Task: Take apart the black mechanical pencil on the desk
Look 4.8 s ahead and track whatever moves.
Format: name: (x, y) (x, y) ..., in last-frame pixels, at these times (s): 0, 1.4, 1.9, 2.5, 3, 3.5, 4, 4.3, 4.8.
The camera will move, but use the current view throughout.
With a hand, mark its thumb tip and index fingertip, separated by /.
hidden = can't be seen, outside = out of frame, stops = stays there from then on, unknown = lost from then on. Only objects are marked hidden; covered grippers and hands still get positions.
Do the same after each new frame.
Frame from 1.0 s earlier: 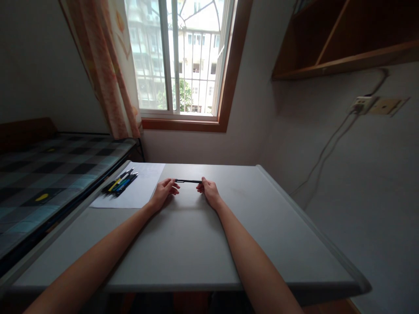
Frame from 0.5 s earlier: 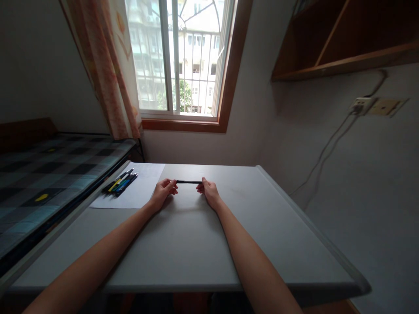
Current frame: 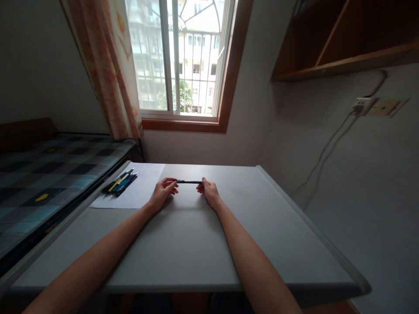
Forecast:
right hand: (203, 177)/(198, 187) (202, 177)/(198, 188) (203, 177)/(198, 187) (203, 177)/(198, 187) (199, 179)/(196, 190) (202, 177)/(198, 185) (203, 179)/(201, 179) stops

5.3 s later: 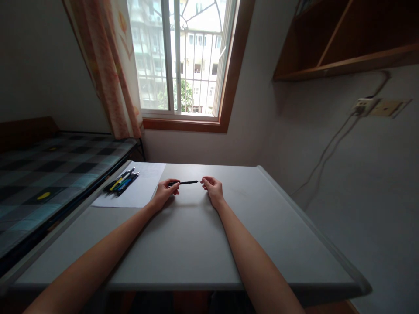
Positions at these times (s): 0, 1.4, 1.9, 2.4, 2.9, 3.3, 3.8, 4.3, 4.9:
right hand: (204, 179)/(203, 179) (206, 177)/(206, 178) (208, 175)/(208, 177) (204, 180)/(207, 179) (201, 181)/(199, 178) (196, 181)/(194, 179) (201, 179)/(200, 176) (211, 174)/(208, 175) (202, 177)/(204, 177)

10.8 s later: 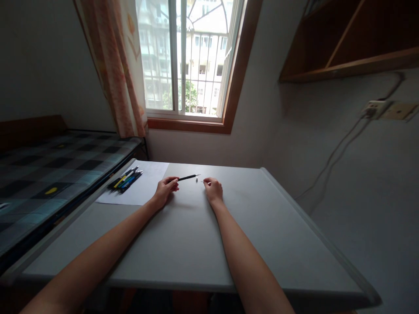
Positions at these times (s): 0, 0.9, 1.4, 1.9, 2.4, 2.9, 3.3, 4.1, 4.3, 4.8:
thin inner refill tube: (198, 175) (198, 175) (197, 176) (198, 175) (197, 176) (199, 176) (206, 175) (208, 177) (208, 177) (214, 168)
right hand: (205, 182)/(203, 182) (204, 183)/(204, 184) (208, 180)/(206, 178) (203, 181)/(201, 174) (201, 182)/(197, 175) (205, 181)/(203, 173) (213, 180)/(214, 171) (214, 180)/(214, 173) (211, 178)/(211, 175) (211, 176)/(209, 176)

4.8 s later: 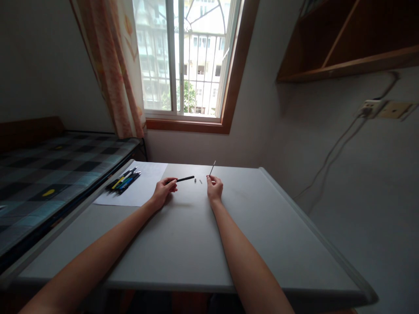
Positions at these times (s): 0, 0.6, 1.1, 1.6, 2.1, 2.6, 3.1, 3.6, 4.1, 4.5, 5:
thin inner refill tube: (213, 168) (213, 168) (212, 169) (210, 169) (207, 170) stops
right hand: (209, 177)/(208, 176) (208, 177)/(206, 177) (207, 178)/(206, 178) (206, 178)/(204, 179) (204, 179)/(203, 180) stops

